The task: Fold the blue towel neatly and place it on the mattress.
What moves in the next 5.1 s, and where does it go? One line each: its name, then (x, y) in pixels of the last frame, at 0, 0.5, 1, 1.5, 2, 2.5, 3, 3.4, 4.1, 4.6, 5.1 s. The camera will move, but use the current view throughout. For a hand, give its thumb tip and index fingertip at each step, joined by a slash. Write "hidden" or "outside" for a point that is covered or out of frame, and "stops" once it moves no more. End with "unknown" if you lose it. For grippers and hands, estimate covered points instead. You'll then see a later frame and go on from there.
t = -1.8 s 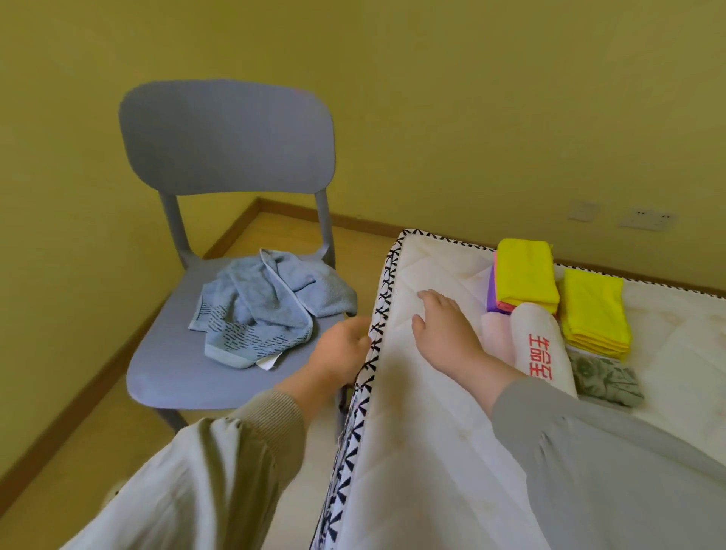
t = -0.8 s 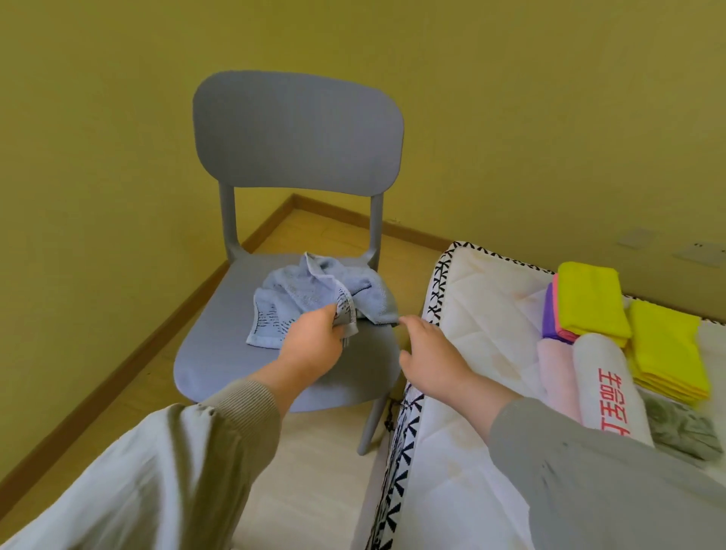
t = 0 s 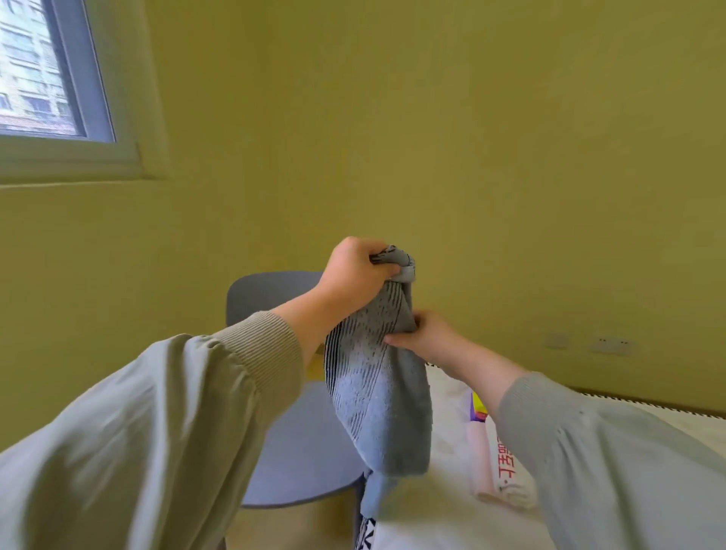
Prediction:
blue towel: (380, 374) (380, 316) (397, 401) (391, 363) (436, 357) (379, 413) (391, 400) (419, 412) (417, 418) (415, 347) (421, 207)
left hand: (391, 266)/(382, 272) (405, 320)/(390, 296) (359, 235)/(365, 244) (375, 224)/(383, 223) (426, 350)/(404, 349) (394, 277)/(399, 286) (378, 266)/(385, 276) (384, 262)/(381, 272) (401, 261)/(406, 270) (316, 195)/(327, 213) outside
right hand: (382, 335)/(386, 322) (444, 169)/(429, 152) (425, 235)/(413, 263) (403, 320)/(407, 325) (444, 244)/(447, 248) (446, 324)/(422, 292) (423, 303)/(415, 308) (427, 258)/(420, 281) (410, 263)/(420, 300) (490, 255)/(488, 254) outside

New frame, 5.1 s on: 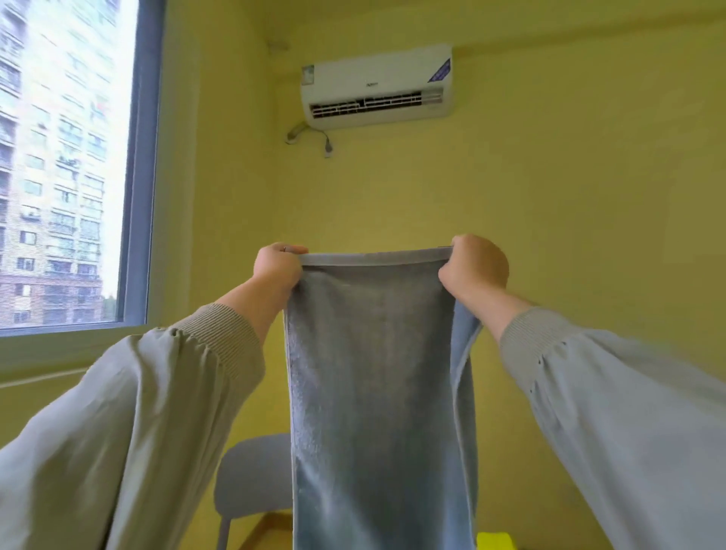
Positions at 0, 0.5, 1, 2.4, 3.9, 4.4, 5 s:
blue towel: (380, 397) (393, 417) (432, 388) (425, 517) outside outside outside
left hand: (285, 261)/(308, 249) (311, 282)/(281, 296) (322, 237)/(329, 263) (365, 397)/(367, 396) outside outside outside
right hand: (463, 266)/(458, 266) (499, 262)/(502, 266) (527, 229)/(530, 234) (475, 394)/(477, 399) outside outside outside

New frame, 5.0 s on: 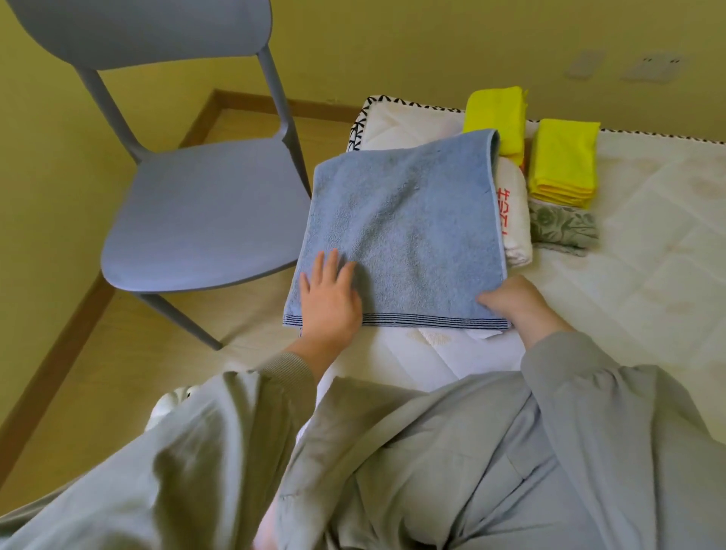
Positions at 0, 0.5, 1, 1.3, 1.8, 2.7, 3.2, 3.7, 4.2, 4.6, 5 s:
blue towel: (403, 232) (401, 233) (406, 233) (395, 233) (403, 240) (373, 248) stops
white rolled towel with red characters: (514, 212) (514, 212) (514, 212) (514, 212) (514, 212) (514, 212) (504, 209) (490, 210) (568, 201) (582, 267) (574, 253)
pink rolled towel: hidden hidden hidden hidden hidden (471, 224) (471, 224) hidden hidden hidden (594, 287)
left hand: (348, 288)/(350, 263) (380, 292)/(373, 255) (322, 272)/(305, 248) (390, 260)/(385, 230) (321, 251)/(299, 251) (276, 270)/(265, 248) (447, 264)/(447, 232) (444, 279)/(433, 236) (442, 284)/(440, 241) stops
right hand: (477, 297)/(497, 294) (489, 264)/(506, 258) (407, 276)/(408, 259) (477, 209)/(479, 204) (467, 265)/(482, 268) (438, 293)/(441, 290) (514, 221)/(504, 237) (474, 218)/(466, 223) (537, 203)/(535, 203) (552, 245)/(539, 262) (540, 230)/(536, 248)

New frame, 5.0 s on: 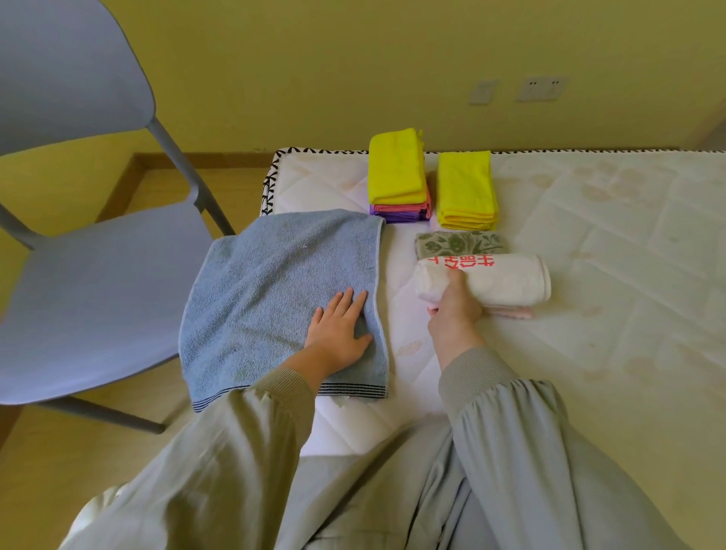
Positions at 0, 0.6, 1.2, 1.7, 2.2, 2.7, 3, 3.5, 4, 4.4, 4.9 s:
blue towel: (289, 304) (289, 304) (289, 304) (289, 304) (289, 304) (292, 304) (295, 297) (296, 291) (297, 296) (313, 333) (322, 339)
white rolled towel with red characters: (482, 280) (492, 298) (490, 282) (491, 278) (485, 266) stops
pink rolled towel: (505, 312) (506, 312) (507, 312) (452, 307) (490, 306) stops
left hand: (371, 330)/(362, 285) (351, 341)/(347, 298) (338, 340)/(339, 305) (340, 338)/(339, 307) (337, 338)/(339, 305) (330, 390)/(328, 318) (288, 372)/(300, 323) (287, 346)/(283, 355) (246, 379)/(276, 363) (300, 377)/(296, 399) (315, 300)/(306, 270)
right hand: (448, 263)/(451, 278) (434, 276)/(426, 298) (482, 271)/(494, 303) (479, 268)/(510, 292) (482, 251)/(492, 271) (371, 299)/(371, 313) (366, 306)/(373, 308) (303, 380)/(327, 344) (378, 337)/(368, 339) (335, 376)/(364, 397) (333, 307)/(342, 280)

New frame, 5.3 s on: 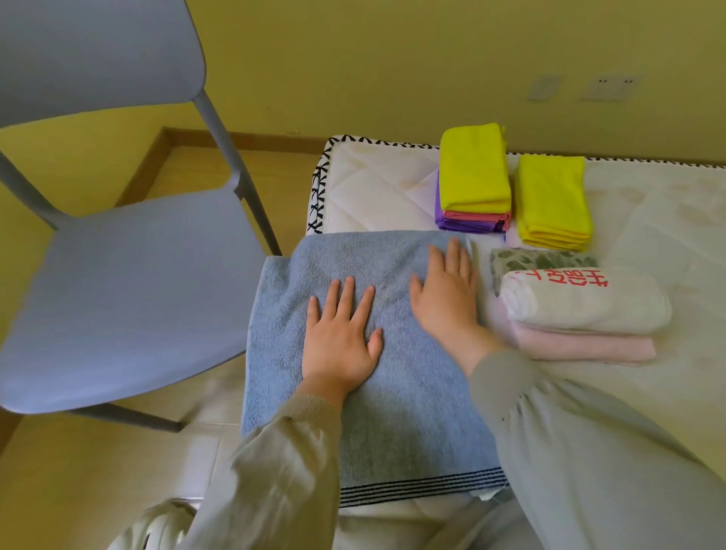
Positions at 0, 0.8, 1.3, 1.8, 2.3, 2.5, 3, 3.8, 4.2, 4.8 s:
blue towel: (377, 363) (377, 363) (377, 363) (368, 365) (372, 363) (366, 360) (381, 355) (360, 462) hidden hidden
left hand: (379, 326)/(368, 284) (377, 325)/(352, 281) (339, 291)/(325, 258) (267, 254)/(253, 261) (343, 240)/(344, 227) (376, 246)/(366, 228) (381, 237)/(383, 235) (214, 256)/(179, 244) outside (126, 7)/(190, 51)
right hand: (416, 272)/(435, 238) (390, 292)/(398, 257) (407, 305)/(412, 281) (404, 307)/(408, 282) (402, 308)/(405, 283) (401, 310)/(404, 284) (419, 261)/(421, 208) (453, 121)/(485, 125) (640, 24)/(617, 44) unknown

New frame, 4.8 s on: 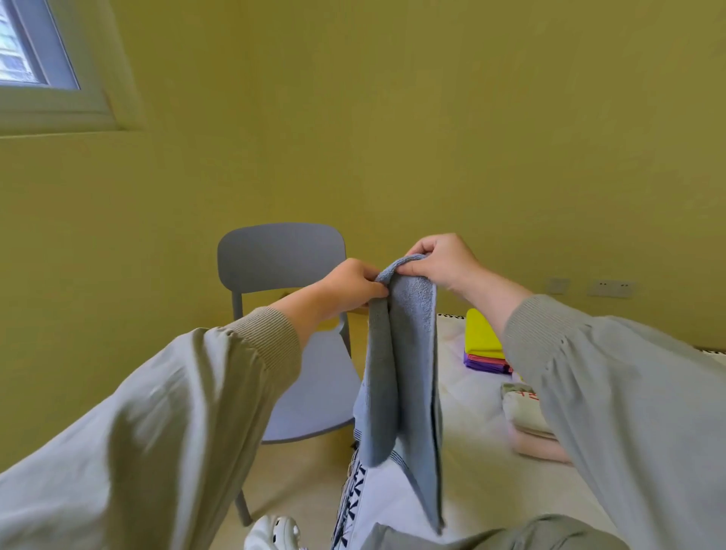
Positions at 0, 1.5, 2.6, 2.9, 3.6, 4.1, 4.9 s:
blue towel: (400, 380) (360, 377) (386, 357) (376, 351) (397, 386) (396, 379) (402, 382)
left hand: (384, 289)/(389, 293) (328, 227)/(318, 246) (262, 270)/(267, 276) (264, 259)/(267, 273) (258, 297)/(287, 290) (275, 303)/(302, 290) (281, 308)/(274, 313)
right hand: (396, 270)/(406, 264) (389, 315)/(400, 310) (492, 284)/(482, 278) (484, 268)/(489, 278) (493, 269)/(477, 261) (508, 282)/(493, 279) (492, 286)/(489, 289)

